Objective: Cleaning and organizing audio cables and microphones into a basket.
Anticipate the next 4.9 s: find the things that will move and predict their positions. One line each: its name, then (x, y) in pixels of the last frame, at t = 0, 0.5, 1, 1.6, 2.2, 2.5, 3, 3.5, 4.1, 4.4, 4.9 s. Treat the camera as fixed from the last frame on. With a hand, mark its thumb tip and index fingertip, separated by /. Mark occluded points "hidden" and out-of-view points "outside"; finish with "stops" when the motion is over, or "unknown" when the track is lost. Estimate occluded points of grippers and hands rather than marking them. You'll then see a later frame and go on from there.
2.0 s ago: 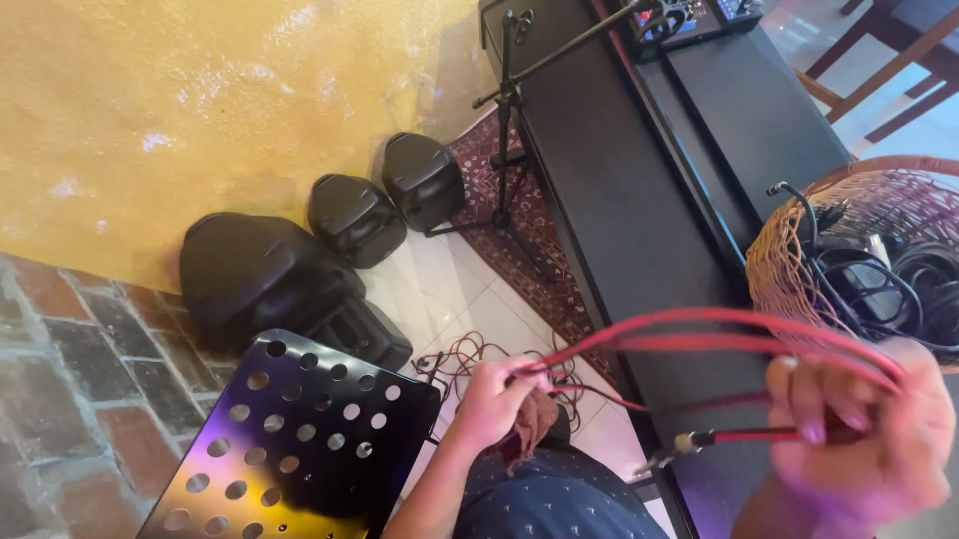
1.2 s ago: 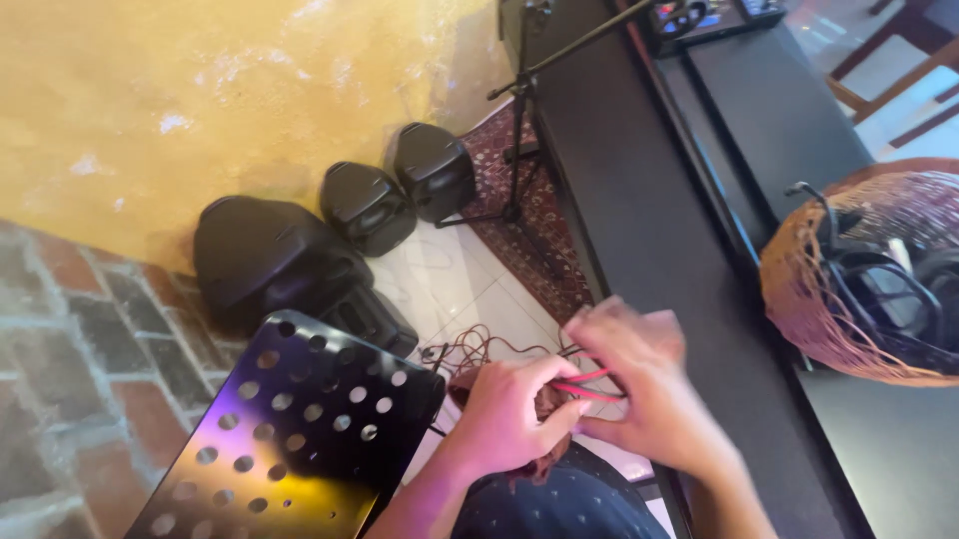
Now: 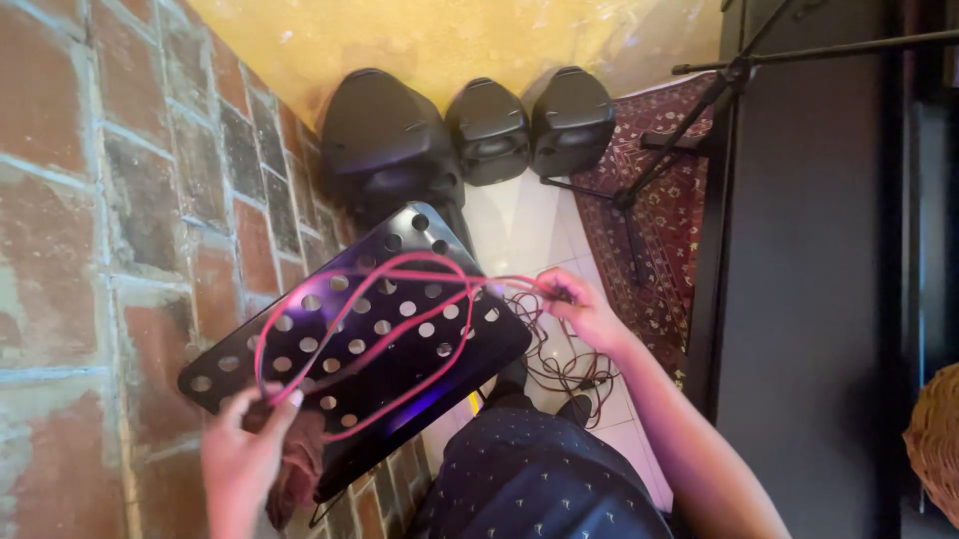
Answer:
red audio cable: (382, 332) (396, 365) (432, 334) (432, 334) hidden hidden hidden hidden hidden hidden hidden
brown cloth: (297, 467) (256, 494) (452, 407) (720, 516) outside outside outside outside outside outside outside
wicker basket: (937, 442) (937, 442) (937, 442) (937, 442) (937, 442) (937, 442) (937, 442) (937, 442) (937, 442) (930, 384) outside
left hand: (293, 399)/(278, 391) (277, 461)/(225, 435) (462, 503)/(418, 434) (648, 503)/(687, 473) outside outside outside outside outside outside outside
right hand: (546, 306)/(540, 289) (533, 315)/(514, 299) (572, 372)/(572, 298) outside/(746, 528) outside outside outside outside outside outside outside

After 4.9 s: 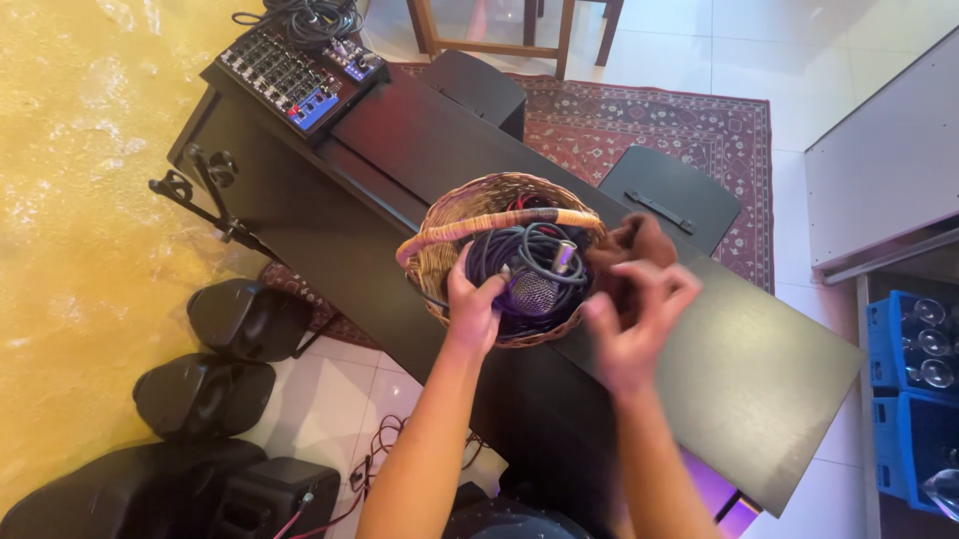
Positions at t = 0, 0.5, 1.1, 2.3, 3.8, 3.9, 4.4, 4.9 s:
brown cloth: (632, 255) (626, 256) (636, 261) (824, 369) (818, 366) (812, 359) (802, 347) (798, 321)
black XLR microphone cable: (524, 258) (542, 238) (548, 227) (738, 290) (750, 312) (730, 308) (667, 305) (624, 309)
wicker basket: (506, 258) (521, 254) (531, 266) (712, 305) (720, 298) (717, 294) (727, 295) (740, 306)
microphone with silver grille: (532, 290) (554, 254) (562, 243) (749, 303) hidden hidden (715, 291) (668, 315)
left hand: (509, 273)/(492, 235) (529, 251)/(521, 215) (527, 241)/(520, 200) (703, 291)/(711, 256) (715, 320)/(704, 272) (701, 309)/(680, 272) (653, 300)/(658, 269) (622, 313)/(642, 280)
right hand: (585, 300)/(621, 269) (565, 271)/(600, 249) (613, 283)/(612, 254) (759, 349)/(787, 335) (718, 334)/(748, 323) (701, 333)/(741, 331) (709, 370)/(749, 297) (676, 328)/(676, 284)

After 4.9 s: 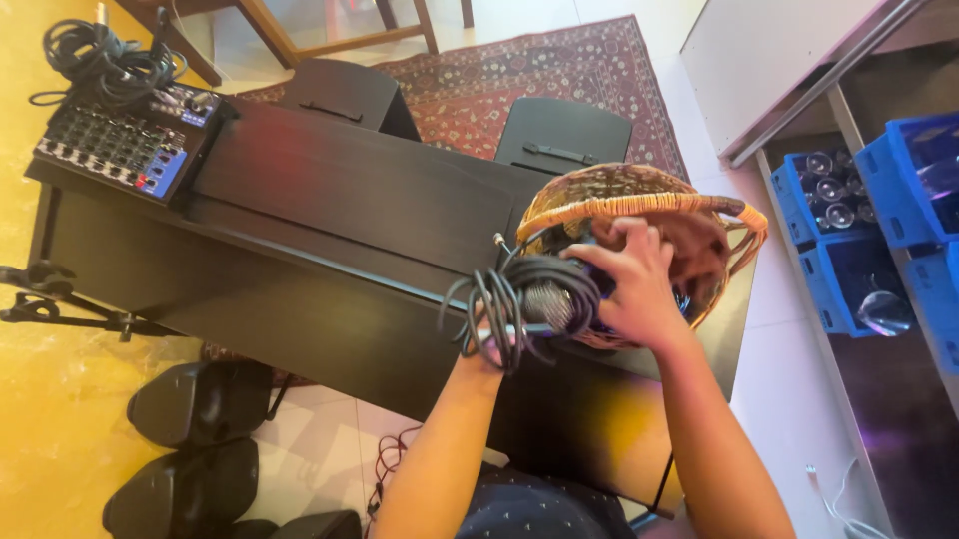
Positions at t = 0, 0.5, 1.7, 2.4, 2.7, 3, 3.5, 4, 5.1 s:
brown cloth: (686, 252) (685, 243) (674, 209) (718, 237) (703, 223) (773, 271) (468, 442) (346, 508) (387, 520)
black XLR microphone cable: (517, 307) (540, 308) (588, 356) (412, 459) (389, 482) (373, 505) outside (347, 535) (331, 497)
wicker basket: (632, 255) (637, 256) (631, 252) (637, 267) (445, 441) stops
microphone with silver grille: (551, 305) (571, 297) (610, 290) (626, 241) (608, 238) (608, 238) (608, 238) hidden hidden
left hand: (527, 303)/(537, 261) (530, 312)/(533, 288) (585, 349)/(589, 316) (382, 482)/(373, 429) (387, 460)/(361, 442) (350, 504)/(321, 461) outside outside outside
right hand: (586, 294)/(570, 253) (590, 285)/(596, 269) (631, 262)/(627, 258) (643, 264)/(652, 232) (703, 254)/(686, 248) (728, 396)/(720, 384) (498, 451)/(469, 430) (412, 497)/(394, 466) (366, 468)/(362, 473)

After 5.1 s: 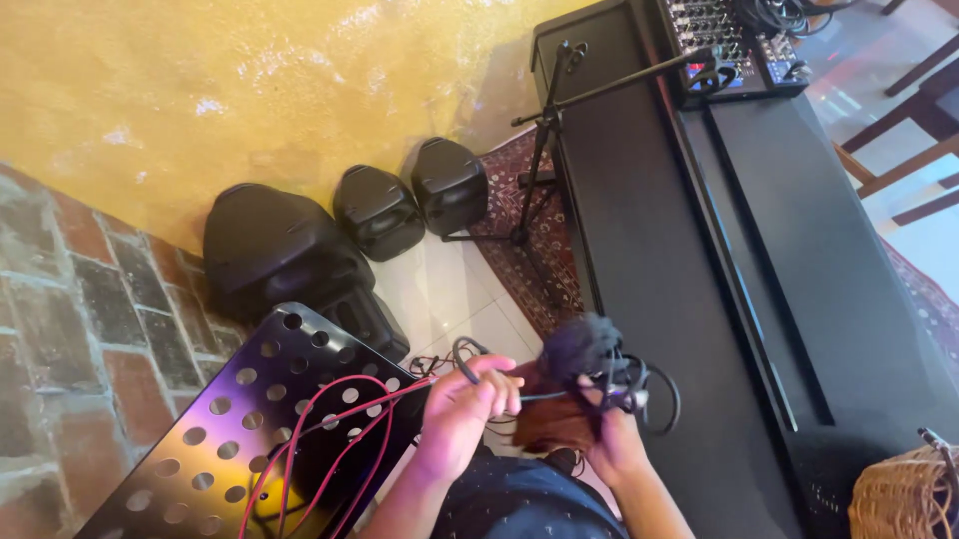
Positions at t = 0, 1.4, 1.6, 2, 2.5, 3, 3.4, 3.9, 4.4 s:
brown cloth: (551, 416) (578, 421) (596, 435) (570, 417) (555, 387) (529, 350) (505, 361) (520, 379) (520, 386)
black XLR microphone cable: (599, 371) (601, 243) (595, 332) (591, 414) (601, 400) (590, 402) (618, 407) (617, 421) (615, 435)
left hand: (500, 398)/(515, 367) (663, 299)/(677, 335) (646, 364)/(626, 390) (567, 451)/(548, 460) (539, 405)/(544, 410) (495, 355)/(526, 326) (469, 373)/(494, 330) (486, 396)/(516, 354) (487, 405)/(517, 358)
right hand: (594, 378)/(570, 372) (564, 391)/(567, 373) (638, 380)/(587, 393) (615, 362)/(574, 358) (615, 376)/(594, 365) (589, 411)/(574, 402) (615, 410)/(604, 387) (632, 422)/(601, 408) (626, 439)/(598, 421)

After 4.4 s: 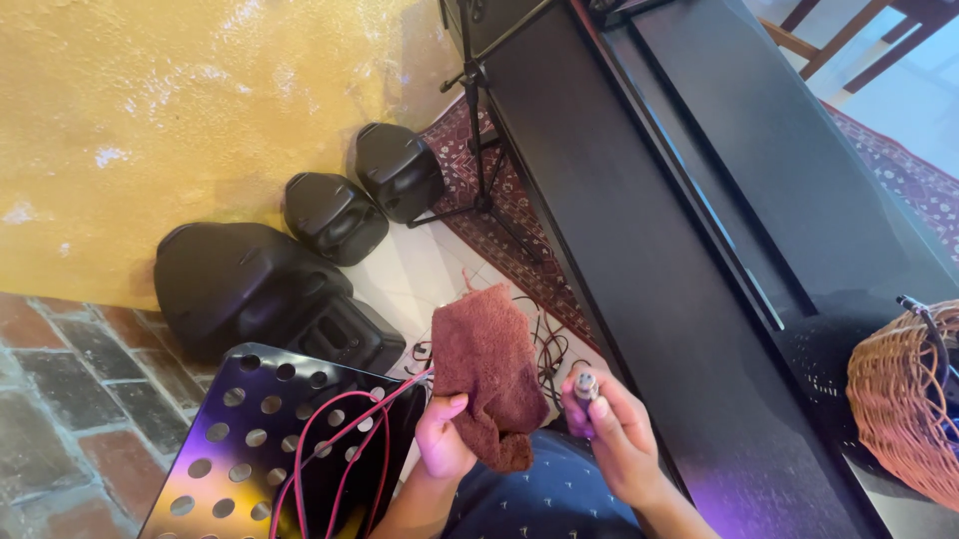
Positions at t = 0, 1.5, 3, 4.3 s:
brown cloth: (487, 371) (513, 383) (598, 378) (515, 360)
black XLR microphone cable: (586, 397) (601, 443) (682, 353) (592, 343)
left hand: (457, 400)/(480, 345) (486, 419)/(510, 360) (604, 405)/(597, 415) (500, 390)/(511, 349)
right hand: (596, 399)/(569, 387) (612, 477)/(595, 455) (767, 305)/(771, 303) (591, 369)/(585, 319)

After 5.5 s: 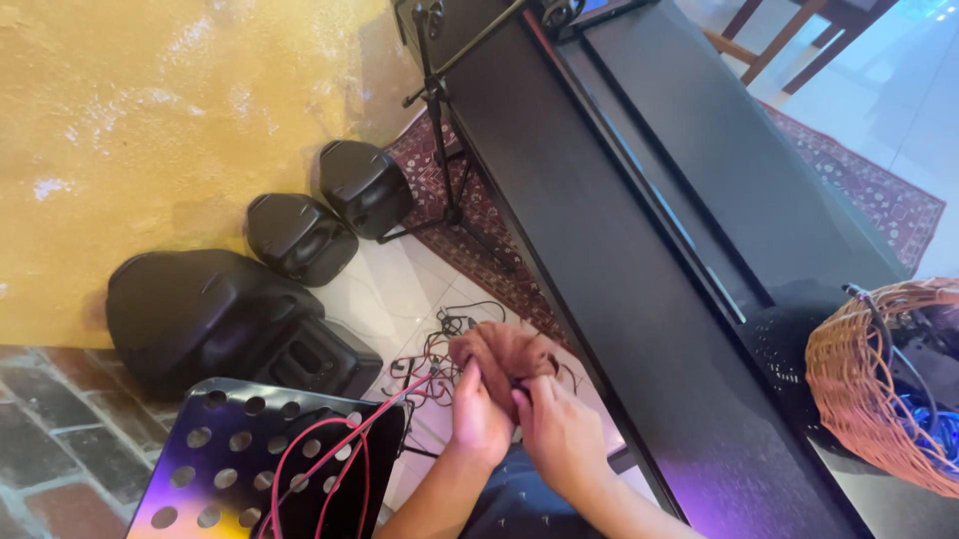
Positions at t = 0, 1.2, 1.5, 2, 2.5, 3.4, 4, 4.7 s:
brown cloth: (503, 359) (538, 390) (536, 394) (564, 380) (519, 371) (492, 344) (528, 366) (502, 374)
black XLR microphone cable: (518, 389) (604, 474) (606, 485) (592, 465) (542, 424) (576, 435) (567, 457) (566, 441)
left hand: (475, 355)/(510, 334) (497, 355)/(528, 345) (496, 365)/(531, 352) (531, 362)/(569, 347) (471, 344)/(512, 325) (442, 319)/(478, 300) (478, 341)/(521, 325) (454, 345)/(493, 326)
right hand: (518, 396)/(530, 394) (645, 523)/(647, 505) (644, 535)/(652, 534) (598, 494)/(583, 483) (548, 428)/(546, 435) (647, 484)/(655, 509) (582, 508)/(567, 491) (569, 475)/(604, 475)

